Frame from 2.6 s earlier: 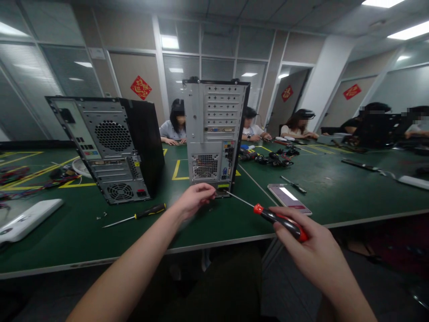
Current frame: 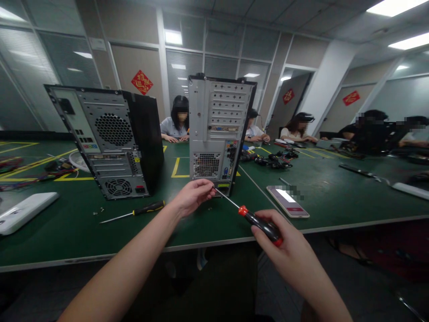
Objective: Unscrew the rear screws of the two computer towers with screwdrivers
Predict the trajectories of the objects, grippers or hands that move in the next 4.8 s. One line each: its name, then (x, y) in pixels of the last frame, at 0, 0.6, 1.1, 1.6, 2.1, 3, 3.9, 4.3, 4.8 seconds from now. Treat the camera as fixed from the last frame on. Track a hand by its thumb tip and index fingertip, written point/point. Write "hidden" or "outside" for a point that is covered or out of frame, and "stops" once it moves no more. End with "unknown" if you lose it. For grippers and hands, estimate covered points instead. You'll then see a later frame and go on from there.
red and black screwdriver: (251, 216) (240, 214) (260, 216) (247, 228) (239, 225) (237, 222) stops
left hand: (214, 185)/(213, 186) (210, 181)/(211, 182) (183, 161)/(184, 171) unknown
right hand: (254, 226)/(253, 221) (243, 224)/(239, 215) (261, 225)/(257, 216) (250, 238)/(249, 228) (242, 233)/(242, 225) (238, 230)/(240, 222) (238, 229)/(240, 222) (238, 229)/(239, 222) (235, 227)/(236, 222)

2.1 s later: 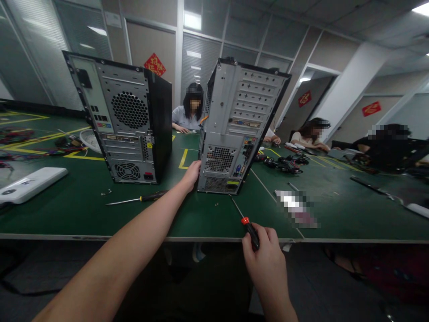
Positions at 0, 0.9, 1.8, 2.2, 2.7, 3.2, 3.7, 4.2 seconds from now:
right hand: (249, 233)/(250, 225) (246, 229)/(247, 222) (246, 228)/(247, 222) (246, 229)/(247, 222) (244, 226)/(244, 221) (242, 230)/(244, 222) (241, 228)/(240, 225) (241, 234)/(243, 222)

